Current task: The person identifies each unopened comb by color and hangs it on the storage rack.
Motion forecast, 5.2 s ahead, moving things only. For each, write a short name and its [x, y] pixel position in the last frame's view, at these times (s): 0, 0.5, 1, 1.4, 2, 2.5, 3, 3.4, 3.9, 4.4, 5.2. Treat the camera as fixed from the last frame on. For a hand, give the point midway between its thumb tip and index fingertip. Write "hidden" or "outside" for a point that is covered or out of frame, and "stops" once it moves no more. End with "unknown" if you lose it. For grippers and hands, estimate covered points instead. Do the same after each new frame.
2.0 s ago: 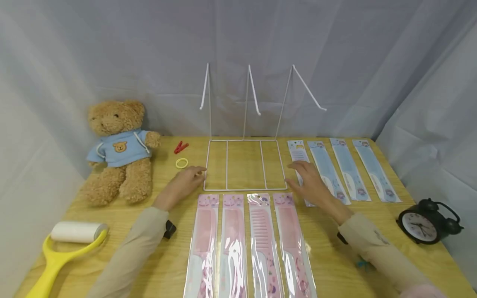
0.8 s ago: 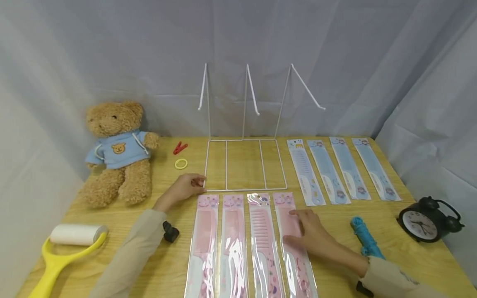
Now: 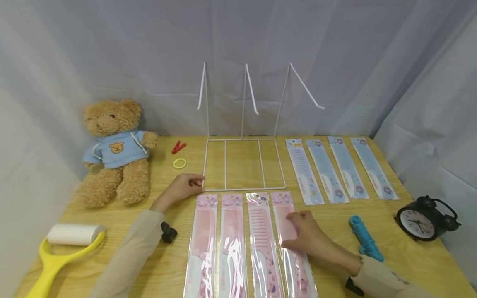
pink fine-tooth comb in packet: [292, 243] [293, 241] [297, 236] [289, 210] [264, 173] [259, 166] [256, 157] [253, 147] [251, 131] [250, 123] [248, 117]
right hand: [277, 227] [283, 223] [287, 213] [285, 194] [266, 169] [262, 162] [256, 154] [254, 144] [253, 128] [251, 119] [249, 119]

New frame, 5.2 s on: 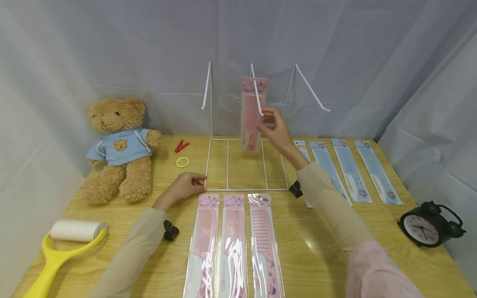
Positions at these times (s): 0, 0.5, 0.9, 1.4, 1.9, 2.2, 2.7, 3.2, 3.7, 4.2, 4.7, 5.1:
right hand: [253, 120] [260, 124] [266, 134] [262, 156] [259, 195] [261, 210] [258, 218] [252, 225] [253, 228] stops

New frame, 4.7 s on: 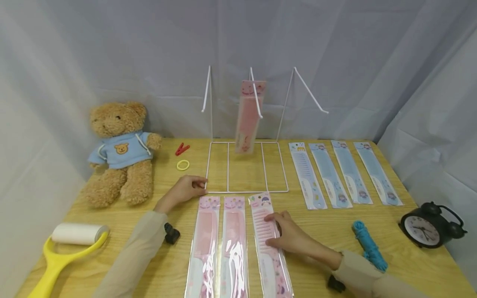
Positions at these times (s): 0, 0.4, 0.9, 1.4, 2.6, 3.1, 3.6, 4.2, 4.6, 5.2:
pink wide-tooth comb in packet: [268, 244] [269, 245] [268, 230] [264, 197] [260, 165] [257, 154] [255, 145] [254, 137] [251, 134] [251, 130]
right hand: [258, 229] [257, 230] [260, 214] [260, 188] [257, 159] [255, 148] [254, 139] [253, 135] [252, 135] [255, 139]

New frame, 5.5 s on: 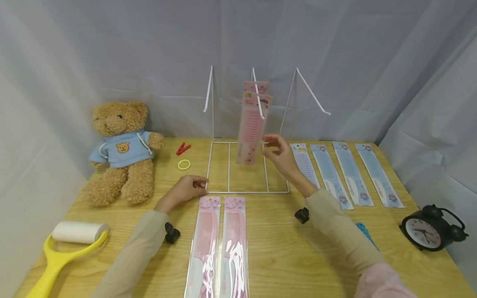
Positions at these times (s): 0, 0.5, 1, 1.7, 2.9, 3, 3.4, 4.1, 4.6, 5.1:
pink fine-tooth comb in packet: [235, 248] [235, 248] [235, 248] [235, 248] [236, 248] [238, 248] [242, 245] [246, 244] [253, 242] [251, 218]
right hand: [257, 145] [252, 169] [243, 197] [233, 217] [225, 228] [226, 228] [230, 225] [236, 221] [243, 213] [247, 195]

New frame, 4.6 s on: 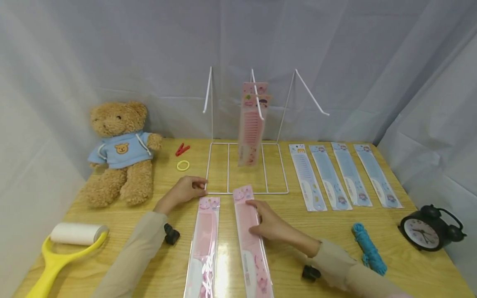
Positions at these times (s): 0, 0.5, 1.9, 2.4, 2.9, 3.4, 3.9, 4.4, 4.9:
pink fine-tooth comb in packet: [252, 243] [250, 219] [256, 170] [255, 169] [255, 163] [254, 154] [254, 149] [253, 142] [252, 140]
right hand: [243, 213] [247, 196] [257, 155] [256, 153] [256, 148] [255, 141] [254, 139] [255, 142] [256, 154]

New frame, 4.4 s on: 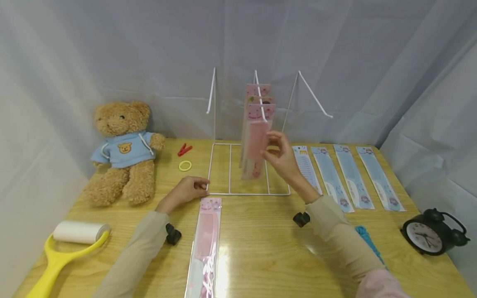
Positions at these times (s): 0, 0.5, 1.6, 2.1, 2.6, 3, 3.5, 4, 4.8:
pink fine-tooth comb in packet: [205, 249] [205, 249] [205, 249] [205, 249] [205, 249] [205, 249] [209, 249] [219, 248] [226, 248]
right hand: [257, 143] [258, 155] [222, 221] [209, 230] [200, 229] [197, 235] [201, 236] [207, 237] [214, 235]

